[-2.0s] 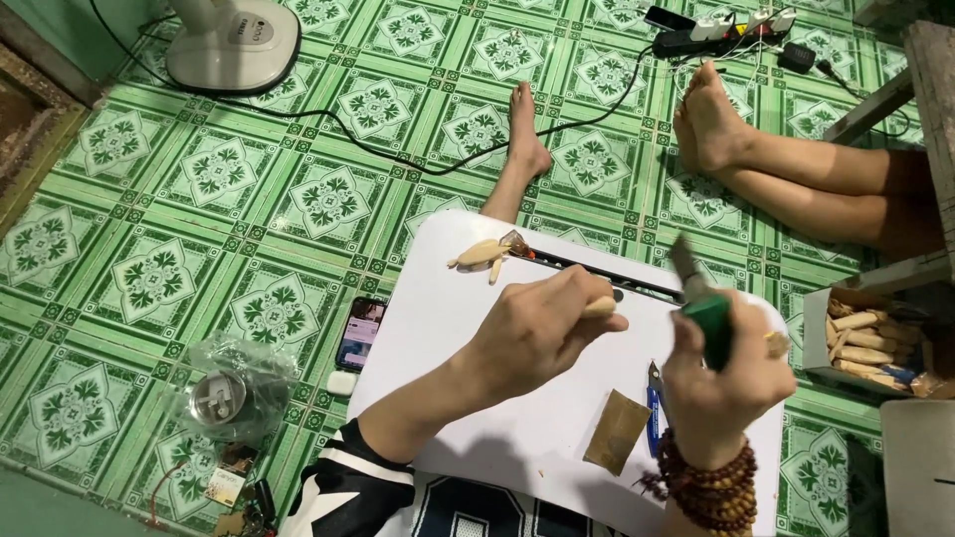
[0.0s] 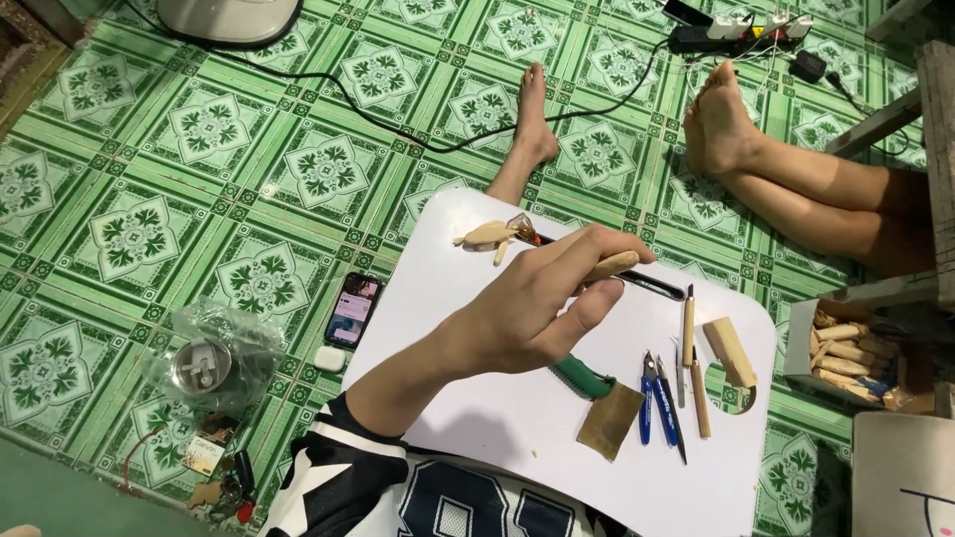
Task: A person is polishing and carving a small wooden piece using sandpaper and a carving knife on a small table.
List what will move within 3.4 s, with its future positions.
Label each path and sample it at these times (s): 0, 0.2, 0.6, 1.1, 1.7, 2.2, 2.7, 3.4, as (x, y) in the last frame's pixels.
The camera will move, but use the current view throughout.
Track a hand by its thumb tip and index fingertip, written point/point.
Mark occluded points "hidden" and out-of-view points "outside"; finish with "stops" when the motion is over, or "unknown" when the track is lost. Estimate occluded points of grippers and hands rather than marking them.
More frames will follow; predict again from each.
small carved wooden piece: (612, 264) (619, 271) (613, 253) (603, 263) (583, 284) (584, 262) (593, 265) (490, 349)
green-handled utility knife: (585, 379) (585, 379) (585, 379) (585, 379) (578, 360) (714, 338) (781, 300) (549, 335)
left hand: (614, 289)/(641, 261) (621, 291)/(648, 269) (609, 276)/(641, 248) (598, 279)/(631, 260) (580, 298)/(611, 285) (582, 284)/(614, 263) (583, 288)/(601, 244) (493, 357)/(493, 340)

